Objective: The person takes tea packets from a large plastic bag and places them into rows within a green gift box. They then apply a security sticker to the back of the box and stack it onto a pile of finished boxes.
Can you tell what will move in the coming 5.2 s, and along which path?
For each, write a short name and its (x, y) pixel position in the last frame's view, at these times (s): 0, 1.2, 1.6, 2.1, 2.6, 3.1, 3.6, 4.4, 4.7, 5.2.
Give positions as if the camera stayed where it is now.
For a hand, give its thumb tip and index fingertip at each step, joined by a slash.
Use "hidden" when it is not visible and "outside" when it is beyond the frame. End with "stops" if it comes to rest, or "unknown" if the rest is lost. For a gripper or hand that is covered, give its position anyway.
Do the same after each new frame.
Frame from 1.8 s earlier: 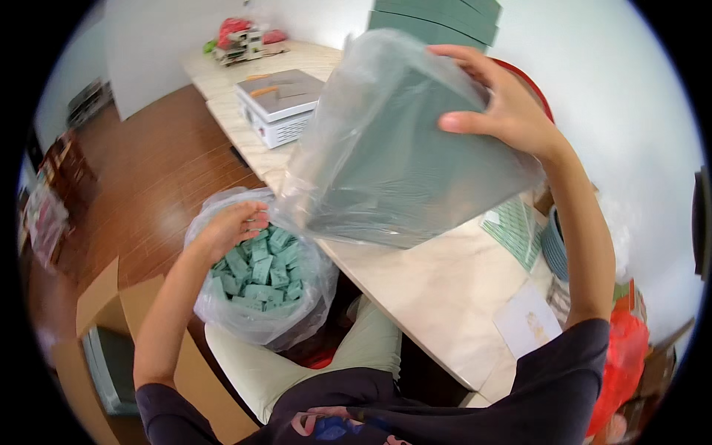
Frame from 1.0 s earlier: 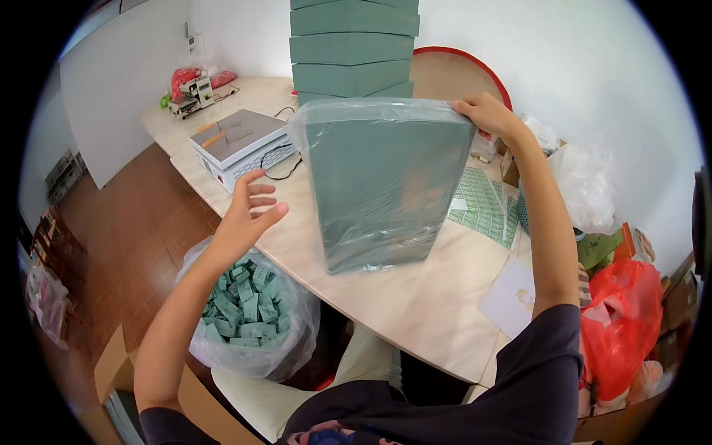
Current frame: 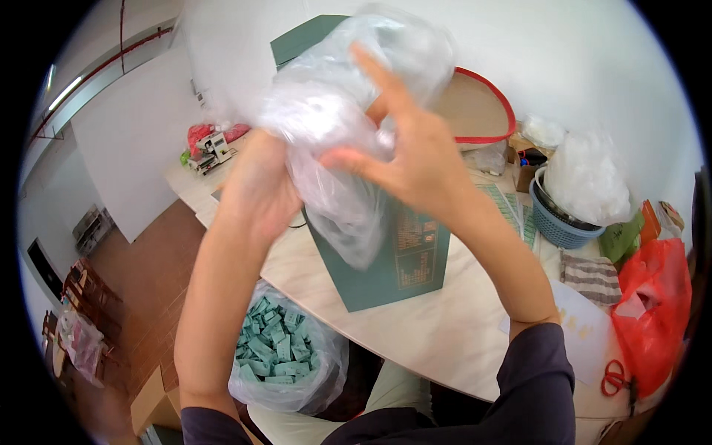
green gift box: (389, 245) (389, 245) (389, 245) (389, 245) (389, 245) (389, 245) (389, 245) (317, 199) (346, 245) (341, 266)
clear plastic box sleeve: (345, 122) (593, 154) (568, 177) hidden hidden hidden hidden hidden hidden hidden
plastic bag of crumpled wrappers: (587, 180) (587, 180) (584, 182) (579, 183) (586, 176) (582, 181) (572, 182) stops
left hand: (300, 100)/(326, 96) (544, 165)/(520, 148) (549, 177)/(539, 192) (544, 187)/(534, 200) (552, 172)/(546, 186) (554, 202)/(545, 212) (409, 293)/(408, 299) (325, 333)/(334, 337) (303, 332)/(304, 323) (304, 324)/(300, 311)
right hand: (339, 149)/(355, 93) (581, 172)/(586, 159) (555, 197)/(554, 195) (536, 199)/(537, 199) (557, 188)/(558, 187) (541, 193)/(544, 194) (560, 167)/(558, 154) (356, 190)/(375, 127) (344, 293)/(308, 273) (342, 317)/(328, 299)

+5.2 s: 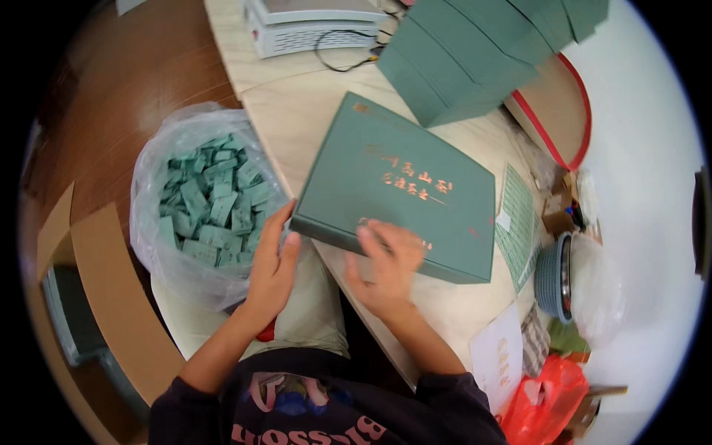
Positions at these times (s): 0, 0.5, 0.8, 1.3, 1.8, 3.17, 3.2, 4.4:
green gift box: (400, 187) (407, 195) (366, 175) (420, 199) (460, 223) (455, 183) (452, 181) (382, 156)
left hand: (295, 235)/(294, 205) (265, 183)/(272, 179) (227, 153)/(236, 152) (236, 141)/(247, 144) (265, 130)/(258, 141) (390, 30)/(382, 35) (391, 34)/(383, 40) (215, 278)/(214, 267)
right hand: (355, 253)/(361, 229) (511, 244)/(485, 231) (509, 234)/(483, 214) (510, 238)/(474, 216) (542, 249)/(507, 222) (487, 245)/(474, 218) (462, 246)/(456, 222) (227, 243)/(223, 230)

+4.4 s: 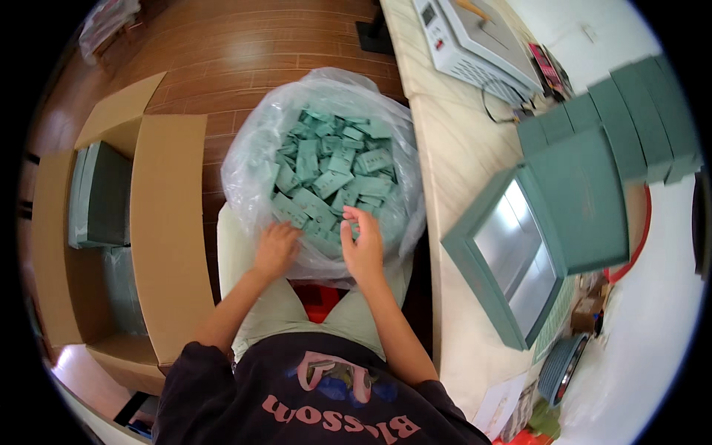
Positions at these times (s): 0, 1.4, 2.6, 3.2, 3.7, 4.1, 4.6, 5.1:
bunch of green tea packets: hidden hidden (316, 219) (299, 226) (286, 225) (339, 242) (289, 231) (313, 238)
left hand: (296, 243)/(300, 233) (241, 251)/(241, 246) (327, 217)/(315, 211) (318, 240)/(299, 211) (309, 235)/(283, 201) (337, 271)/(337, 210) (304, 229)/(278, 203) (324, 234)/(304, 212)
right hand: (345, 223)/(347, 210) (300, 227)/(296, 205) (327, 247)/(333, 230) (346, 230)/(363, 220) (341, 241)/(341, 235) (352, 218)/(325, 231) (330, 208)/(351, 196) (330, 225)/(328, 214)

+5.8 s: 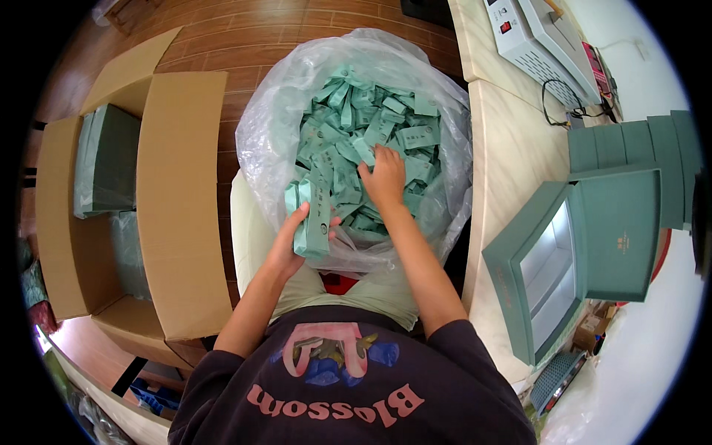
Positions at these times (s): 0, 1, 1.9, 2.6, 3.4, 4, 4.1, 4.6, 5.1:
bunch of green tea packets: (310, 217) (479, 286) (556, 236) stops
bunch of green tea packets: hidden hidden hidden (360, 235) (353, 234) (345, 232) (341, 228) (342, 227) (334, 254)
left hand: (302, 201)/(322, 201) (401, 321)/(404, 222) (322, 204)/(318, 184) (336, 236)/(332, 184) (359, 252)/(348, 199) (352, 249)/(337, 198) (354, 246)/(334, 198) (351, 239)/(342, 212) (324, 255)/(345, 263)
right hand: (363, 165)/(372, 146) (493, 326)/(493, 281) (503, 295)/(513, 286) (365, 241)/(355, 228) (370, 232)/(376, 222) (363, 228)/(370, 218) (355, 231)/(365, 233) (367, 229)/(370, 217) (354, 235)/(347, 211)

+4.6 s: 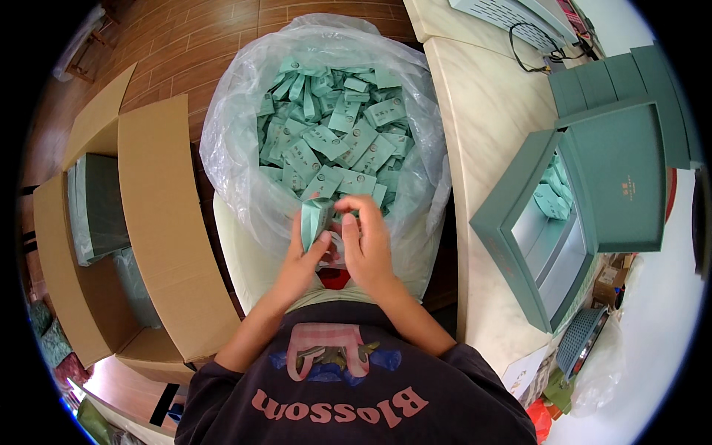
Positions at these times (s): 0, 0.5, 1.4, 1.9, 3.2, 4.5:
bunch of green tea packets: (316, 222) (310, 252) (272, 218) (290, 208) (287, 212) (283, 203)
left hand: (327, 233)/(316, 205) (299, 255)/(327, 258) (268, 212)/(280, 202) (268, 204)/(280, 193) (299, 200)/(291, 189) (307, 193)/(277, 189)
right hand: (339, 220)/(341, 207) (324, 229)/(313, 206) (307, 183)/(322, 185) (322, 187)/(314, 189) (319, 221)/(326, 188) (320, 246)/(311, 223)

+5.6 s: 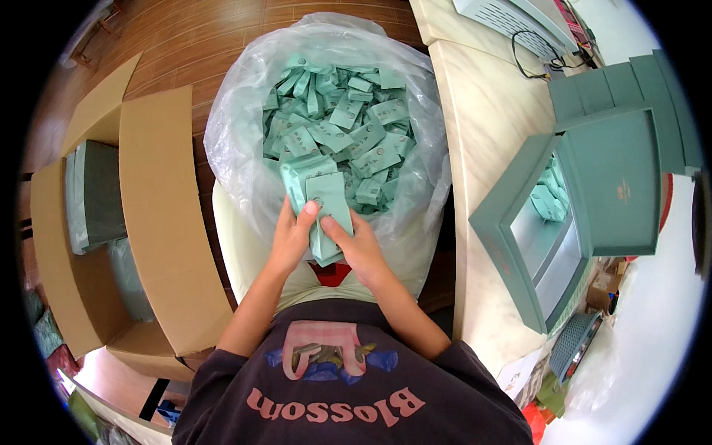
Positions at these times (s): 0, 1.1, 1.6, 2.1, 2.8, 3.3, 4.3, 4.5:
bunch of green tea packets: (318, 206) (523, 210) (537, 208) (536, 206) (538, 221) stops
bunch of green tea packets: hidden hidden hidden hidden hidden (285, 191) (308, 203) (293, 207)
left hand: (311, 199)/(309, 184) (323, 199)/(340, 185) (335, 214)/(341, 202) (344, 219)/(349, 214) (304, 229)/(297, 221) (289, 201)/(285, 194) (329, 229)/(300, 175) (315, 219)/(287, 182)
right hand: (321, 221)/(323, 209) (510, 262)/(549, 227) (530, 227)/(561, 197) (548, 205)/(559, 186) (324, 188)/(327, 176) (310, 214)/(311, 206) (337, 188)/(335, 188) (363, 196)/(362, 177)

